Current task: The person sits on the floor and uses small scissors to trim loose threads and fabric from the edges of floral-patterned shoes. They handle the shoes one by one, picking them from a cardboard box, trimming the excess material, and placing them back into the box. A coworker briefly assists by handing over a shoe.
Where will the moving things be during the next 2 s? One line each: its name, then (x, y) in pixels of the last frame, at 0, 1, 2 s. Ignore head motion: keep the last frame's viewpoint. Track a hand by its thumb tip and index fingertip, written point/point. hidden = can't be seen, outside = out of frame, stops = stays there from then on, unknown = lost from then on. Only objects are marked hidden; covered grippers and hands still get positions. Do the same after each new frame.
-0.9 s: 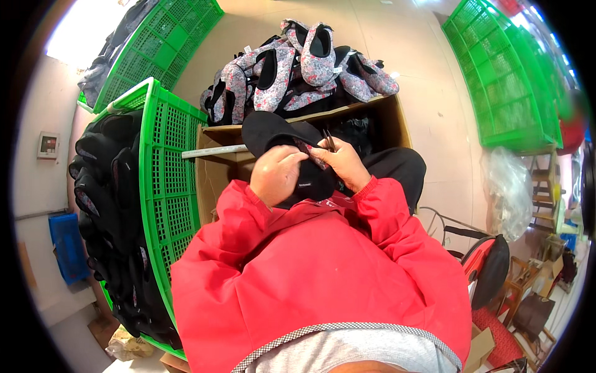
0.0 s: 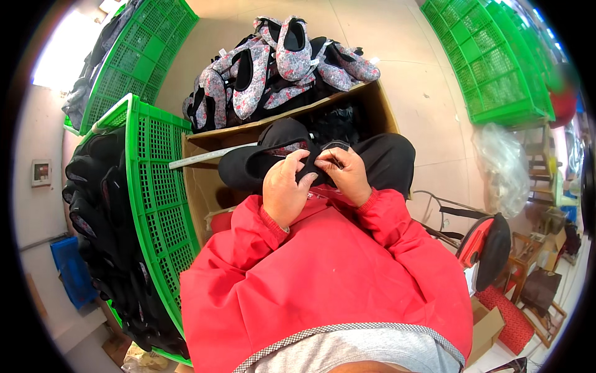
left hand: (312, 176)/(307, 156) (312, 154)/(313, 152) (308, 154)/(308, 157)
right hand: (318, 166)/(319, 159) (336, 167)/(334, 158) (324, 168)/(329, 158)

